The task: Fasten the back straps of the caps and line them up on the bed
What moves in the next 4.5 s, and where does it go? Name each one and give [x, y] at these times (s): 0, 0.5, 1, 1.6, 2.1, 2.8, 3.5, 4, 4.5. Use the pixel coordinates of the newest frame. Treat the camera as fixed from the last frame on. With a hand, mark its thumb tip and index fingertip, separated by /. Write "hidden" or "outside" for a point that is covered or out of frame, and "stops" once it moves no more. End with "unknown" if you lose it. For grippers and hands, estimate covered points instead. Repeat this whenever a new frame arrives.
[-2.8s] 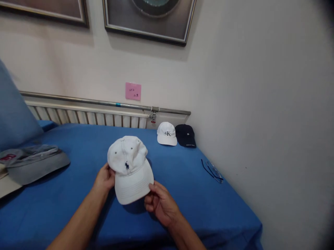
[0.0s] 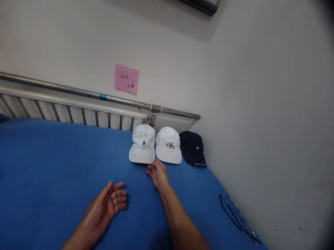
gray cap with Always lettering: outside outside outside outside outside outside outside [95, 157] [127, 220]
left hand: [115, 184]/[123, 184] [116, 185]/[123, 185] [116, 186]/[123, 185] [115, 185]/[124, 185] [116, 184]/[124, 185] [54, 177]/[59, 180] outside [51, 201]/[49, 196] [98, 177]/[98, 172]
right hand: [152, 160]/[152, 159] [145, 169]/[141, 163] [149, 163]/[143, 159] [140, 163]/[135, 158] [137, 167]/[132, 161] [110, 196]/[101, 195] [115, 206]/[105, 207] [143, 196]/[142, 190] unknown

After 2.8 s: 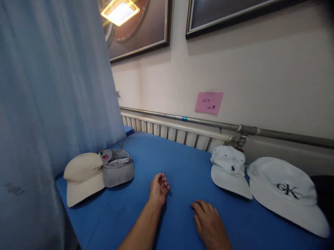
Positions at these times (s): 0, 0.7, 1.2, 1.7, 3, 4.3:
gray cap with Always lettering: [117, 167] [117, 170] [196, 173] outside outside outside
left hand: [161, 172]/[164, 175] [120, 177]/[120, 180] [177, 188]/[173, 183] [194, 186]/[191, 182] outside outside
right hand: [198, 211]/[189, 205] [205, 226]/[194, 219] [249, 240]/[244, 230] unknown

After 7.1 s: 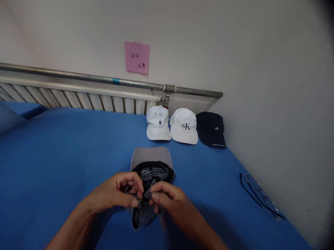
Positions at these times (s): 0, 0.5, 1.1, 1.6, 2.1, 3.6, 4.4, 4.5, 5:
left hand: [138, 205]/[140, 194] [141, 197]/[142, 192] [145, 200]/[145, 195] [147, 197]/[144, 194] [145, 201]/[143, 198] [134, 193]/[131, 198] [147, 202]/[148, 203] [145, 205]/[146, 206] [142, 207]/[142, 206]
right hand: [151, 193]/[149, 197] [149, 198]/[148, 204] [148, 203]/[147, 208] [151, 206]/[150, 199] [148, 209]/[143, 200] [150, 208]/[150, 201] [161, 196]/[160, 185] [162, 194]/[162, 185] [153, 202]/[154, 199]

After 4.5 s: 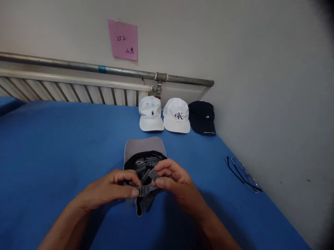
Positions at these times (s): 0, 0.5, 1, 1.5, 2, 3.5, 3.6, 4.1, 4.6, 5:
left hand: [139, 192]/[140, 193] [136, 194]/[136, 193] [138, 194]/[137, 194] [140, 194]/[137, 193] [137, 204]/[137, 192] [135, 185]/[133, 184] [134, 185]/[134, 185] [134, 185]/[133, 187] [137, 183]/[135, 188] [136, 185]/[132, 188]
right hand: [155, 180]/[154, 172] [146, 188]/[147, 186] [146, 194]/[148, 195] [144, 192]/[146, 192] [143, 189]/[147, 190] [140, 195]/[135, 187] [140, 194]/[135, 186] [140, 191]/[135, 184] stops

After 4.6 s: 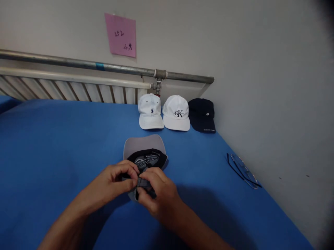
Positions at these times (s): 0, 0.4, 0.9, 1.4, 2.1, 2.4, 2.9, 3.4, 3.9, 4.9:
gray cap with Always lettering: [144, 165] [144, 165] [145, 166] [145, 168] [144, 170] [145, 169] [146, 169] [146, 169] [147, 170] [145, 176]
left hand: [137, 181]/[135, 185] [137, 183]/[132, 186] [123, 186]/[121, 185] [130, 191]/[131, 191] [128, 189]/[138, 185] [142, 200]/[137, 188] [139, 190]/[140, 187] [140, 190]/[139, 188] [139, 191]/[139, 188] [131, 172]/[135, 188]
right hand: [140, 187]/[136, 182] [141, 189]/[136, 182] [142, 190]/[136, 181] [148, 192]/[136, 178] [146, 185]/[141, 187] [149, 184]/[144, 184] [151, 183]/[148, 182] [152, 184]/[148, 184] [158, 177]/[155, 177] [162, 172]/[160, 171]

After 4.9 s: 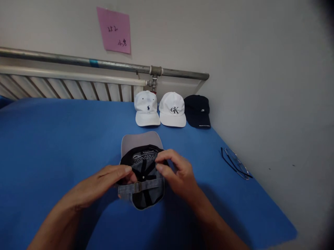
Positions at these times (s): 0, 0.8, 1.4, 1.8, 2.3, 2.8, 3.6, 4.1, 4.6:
gray cap with Always lettering: [142, 169] [142, 167] [143, 167] [143, 167] [143, 166] [144, 168] [141, 169] [119, 209] [127, 176]
left hand: [128, 167]/[132, 182] [132, 165]/[135, 170] [138, 179]/[127, 187] [138, 179]/[133, 190] [139, 177]/[134, 187] [142, 181]/[141, 183] [115, 187]/[118, 192] unknown
right hand: [158, 164]/[156, 164] [142, 180]/[141, 172] [134, 192]/[134, 183] [137, 189]/[136, 183] [142, 186]/[140, 182] [149, 182]/[143, 169] [170, 179]/[153, 175] [167, 173]/[165, 175] [155, 151]/[154, 155]

